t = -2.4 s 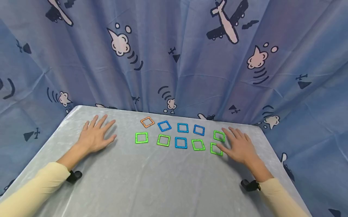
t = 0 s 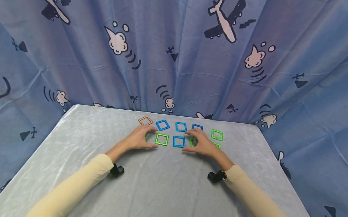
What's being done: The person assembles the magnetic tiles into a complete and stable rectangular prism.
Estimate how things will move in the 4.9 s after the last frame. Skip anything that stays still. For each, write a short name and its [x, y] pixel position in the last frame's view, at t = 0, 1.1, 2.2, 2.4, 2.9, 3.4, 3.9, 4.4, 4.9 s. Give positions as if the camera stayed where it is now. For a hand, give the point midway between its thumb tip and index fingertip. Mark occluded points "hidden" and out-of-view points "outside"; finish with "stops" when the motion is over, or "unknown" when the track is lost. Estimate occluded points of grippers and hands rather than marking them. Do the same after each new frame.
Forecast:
left hand: [163, 138] [167, 139] [168, 139] [168, 139] [170, 140] [170, 140] [169, 141] [160, 139] [148, 136]

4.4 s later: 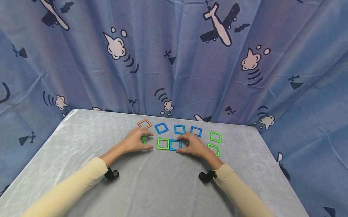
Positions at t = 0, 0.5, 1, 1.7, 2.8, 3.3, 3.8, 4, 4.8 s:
left hand: [159, 141] [146, 139] [142, 143] [143, 145] [143, 144] [142, 139] [141, 135] stops

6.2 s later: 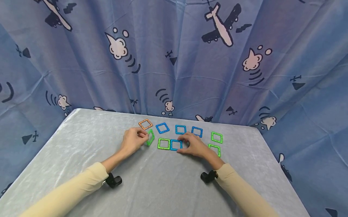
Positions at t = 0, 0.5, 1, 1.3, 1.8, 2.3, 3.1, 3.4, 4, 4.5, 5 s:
green square magnetic tile: [150, 138] [153, 138] [154, 138] [156, 139] stops
left hand: [154, 135] [157, 136] [158, 136] [160, 138] [162, 135] stops
right hand: [183, 145] [183, 146] [182, 145] [182, 145] [183, 145] [182, 145] [183, 145] [183, 145] [193, 141] [206, 144] [213, 147]

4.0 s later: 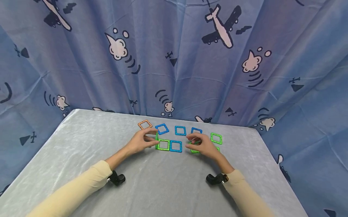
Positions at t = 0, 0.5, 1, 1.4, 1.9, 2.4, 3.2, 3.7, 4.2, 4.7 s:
green square magnetic tile: [195, 148] [195, 148] [195, 148] [195, 148] [195, 148] [195, 148] [196, 147] [194, 146] [190, 146] [187, 147]
right hand: [192, 142] [205, 145] [213, 148] [207, 150] [201, 150] [199, 151] [199, 152] [197, 147] [196, 143] [192, 141]

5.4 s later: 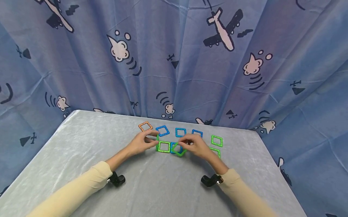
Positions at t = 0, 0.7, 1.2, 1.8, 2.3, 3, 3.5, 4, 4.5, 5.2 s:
green square magnetic tile: [179, 150] [171, 150] [166, 149] [164, 148] stops
right hand: [184, 144] [174, 145] [170, 145] [166, 146] [165, 145] [166, 145] [180, 142] [195, 145] [210, 149] [221, 152]

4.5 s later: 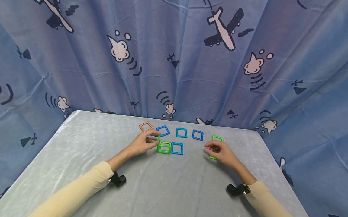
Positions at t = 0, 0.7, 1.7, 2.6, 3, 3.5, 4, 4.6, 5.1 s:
green square magnetic tile: [215, 154] [215, 154] [215, 154] [215, 154] [215, 155] [216, 154] [211, 152] [200, 152] [194, 152]
right hand: [211, 149] [222, 152] [227, 159] [220, 159] [220, 160] [221, 156] [220, 149] [209, 149] [202, 148]

